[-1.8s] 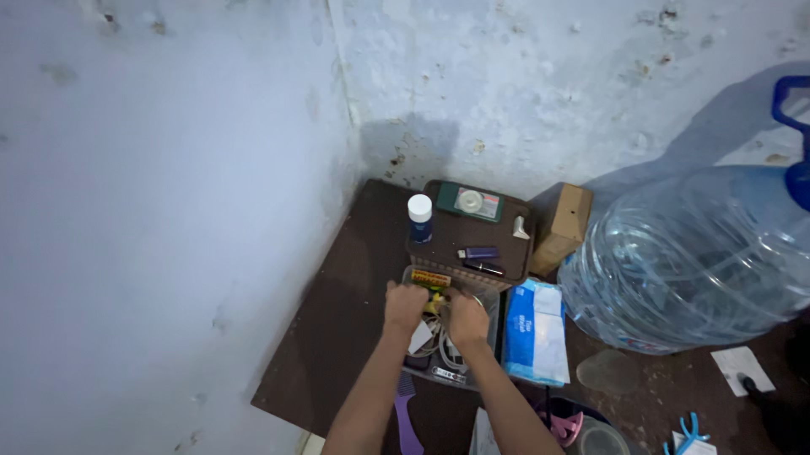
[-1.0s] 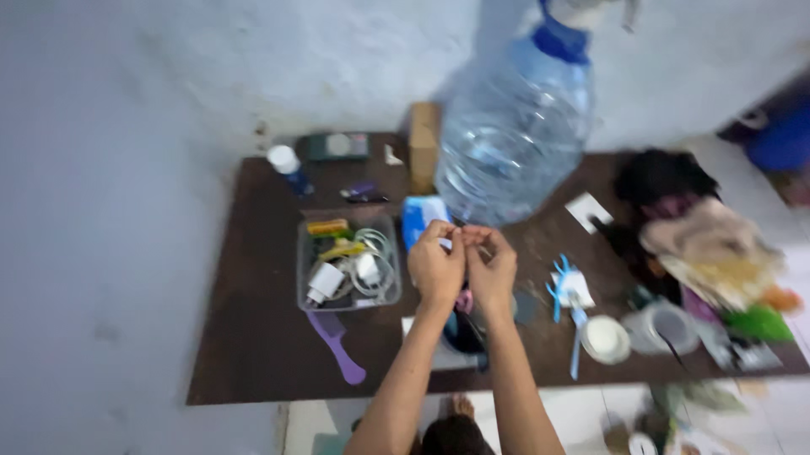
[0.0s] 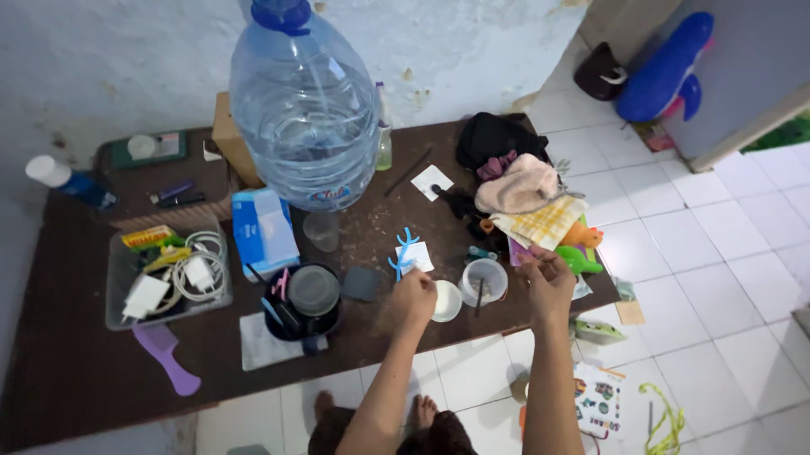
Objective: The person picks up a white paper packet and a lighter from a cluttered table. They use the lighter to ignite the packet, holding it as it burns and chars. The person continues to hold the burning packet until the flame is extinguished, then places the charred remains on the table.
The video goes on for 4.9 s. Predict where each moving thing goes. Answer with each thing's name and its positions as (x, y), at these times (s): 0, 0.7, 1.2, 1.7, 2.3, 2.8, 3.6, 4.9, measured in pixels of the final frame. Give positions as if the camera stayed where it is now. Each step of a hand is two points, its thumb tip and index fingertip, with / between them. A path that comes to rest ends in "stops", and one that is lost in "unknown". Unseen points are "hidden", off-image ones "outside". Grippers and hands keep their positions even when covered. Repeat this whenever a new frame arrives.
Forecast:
clear plastic cup with a dark stick: (483, 282) (483, 283) (470, 246) (436, 209) (410, 191) (405, 196) stops
small white paper square: (432, 182) (432, 182) (432, 182) (432, 182) (432, 182) (425, 167) (463, 177) hidden
left hand: (430, 281)/(428, 281) (456, 277)/(463, 272) (451, 246)/(453, 238) (420, 213)/(422, 207) (396, 198)/(392, 194) (381, 208)/(381, 210) (430, 254)/(414, 242) (435, 265)/(428, 264)
right hand: (525, 258)/(531, 249) (513, 286)/(502, 281) (500, 251)/(486, 245) (459, 212)/(450, 206) (433, 194)/(424, 185) (423, 175)/(435, 149) (463, 179)/(460, 163) (499, 246)/(486, 252)

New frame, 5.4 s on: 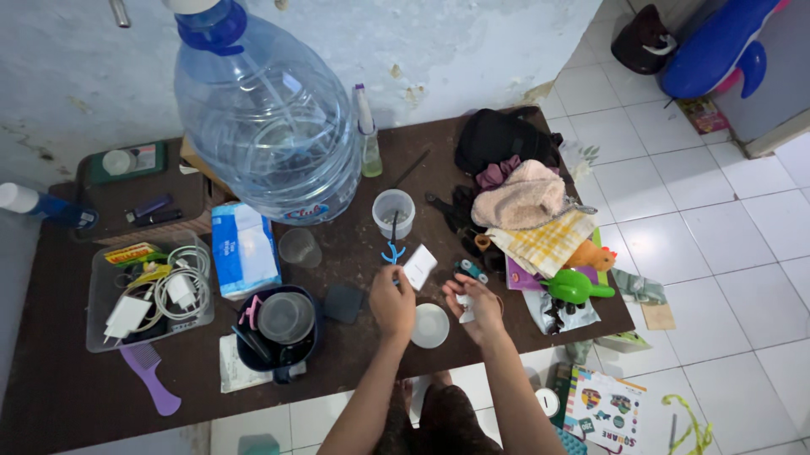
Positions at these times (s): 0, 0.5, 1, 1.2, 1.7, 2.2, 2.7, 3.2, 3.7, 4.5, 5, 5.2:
small white paper square: (464, 308) (459, 290) (575, 344) hidden hidden hidden hidden (469, 303) (478, 281) (466, 287) (473, 290) (473, 290)
white printed paper slip: (419, 267) (471, 284) (575, 342) hidden hidden hidden hidden (466, 298) (477, 280) (471, 288) (477, 300) (477, 300)
white packet with printed label: (563, 312) (563, 312) (563, 312) (563, 312) (563, 312) (563, 312) (563, 312) (563, 312) (555, 311) (551, 318) (533, 306) (531, 314)
left hand: (401, 272)/(398, 270) (465, 304)/(463, 300) (489, 328)/(486, 327) (506, 346)/(504, 341) (483, 296)/(504, 296) (458, 296)/(480, 285) (459, 291)/(479, 296) (444, 268)/(454, 289) (479, 290)/(462, 277) (494, 299)/(492, 281) (522, 319)/(527, 314) (507, 311)/(527, 315)
right hand: (470, 285)/(458, 277) (465, 278)/(457, 274) (569, 324)/(557, 340) (591, 323)/(568, 341) (503, 292)/(490, 303) (463, 310)/(458, 280) (490, 314)/(478, 296) (546, 338)/(558, 320) (552, 314)/(558, 309) (564, 308)/(561, 311) (554, 296)/(553, 288) (552, 297)/(549, 291)

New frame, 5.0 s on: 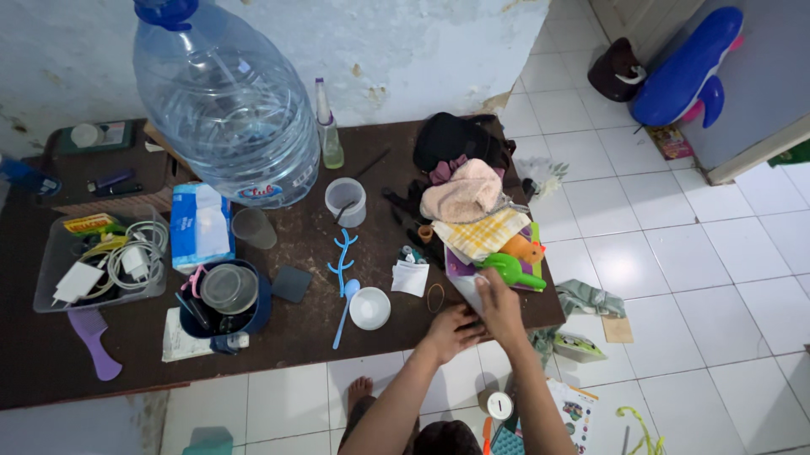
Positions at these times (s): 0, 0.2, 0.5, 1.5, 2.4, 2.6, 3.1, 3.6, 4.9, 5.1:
white packet with printed label: (470, 293) (465, 300) (460, 300) (396, 261) outside outside outside outside outside outside
purple lighter: (111, 179) (111, 179) (111, 179) (111, 179) (111, 179) (111, 179) (120, 181) (92, 157) (18, 353) (31, 350)
left hand: (463, 309)/(471, 307) (449, 300)/(470, 306) (433, 290)/(456, 284) (406, 255)/(393, 245) outside outside outside outside outside outside
right hand: (480, 279)/(482, 272) (475, 276)/(474, 272) (484, 271)/(478, 271) (455, 280)/(443, 277) (134, 223)/(132, 213) (133, 183)/(121, 169) (125, 181)/(131, 174) (96, 165)/(104, 148) outside/(39, 357) outside/(27, 348)

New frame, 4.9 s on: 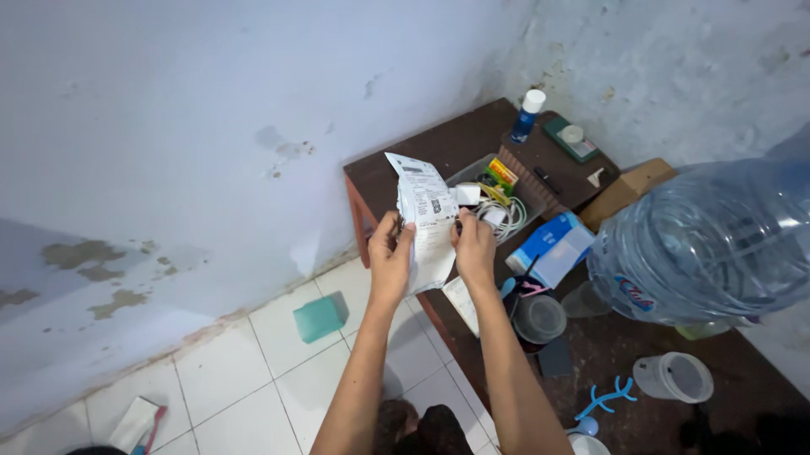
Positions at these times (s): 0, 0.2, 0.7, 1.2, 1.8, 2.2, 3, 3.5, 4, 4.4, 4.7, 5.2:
white packet with printed label: (425, 220) (417, 212) (404, 192) (406, 180) (418, 174) stops
purple lighter: (458, 227) (455, 229) (451, 216) (439, 226) (431, 224) (429, 223) (430, 223) (431, 223) (432, 220) (434, 219) (433, 217) (433, 213)
left hand: (414, 225)/(413, 229) (398, 222)/(396, 225) (389, 199)/(389, 201) (396, 192)/(398, 190) (410, 191)/(410, 193) stops
right hand: (467, 210)/(454, 237) (464, 202)/(451, 224) (454, 206)/(460, 211) (444, 226)/(445, 223) (437, 214)/(442, 214) (434, 223)/(434, 221) (435, 223)/(436, 221) (437, 224)/(437, 220) (437, 222)/(439, 217) stops

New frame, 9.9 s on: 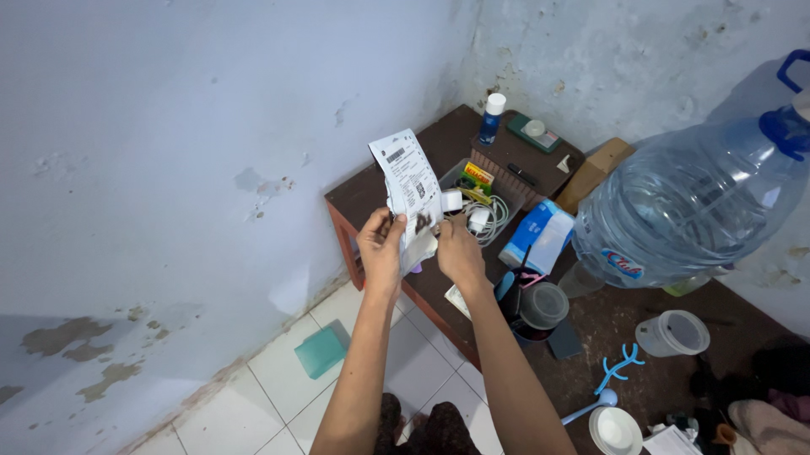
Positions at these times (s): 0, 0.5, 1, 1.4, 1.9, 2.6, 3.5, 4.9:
white packet with printed label: (411, 197) (413, 196) (413, 196) (413, 198) (414, 197) (416, 197) (416, 197) (425, 211)
purple lighter: (437, 230) (441, 227) (441, 227) (442, 227) (443, 227) (447, 224) (447, 224) (468, 209)
left hand: (404, 217)/(405, 214) (405, 217)/(405, 214) (404, 218)/(406, 214) (404, 217)/(405, 215) (405, 218)/(405, 215) (406, 219)/(406, 215) (405, 219)/(405, 214) (416, 230)/(412, 228)
right hand: (445, 234)/(444, 229) (450, 233)/(449, 228) (450, 234)/(451, 226) (451, 235)/(451, 226) (451, 231)/(451, 226) (458, 232)/(458, 224) (458, 231)/(458, 225) (474, 190)/(470, 217)

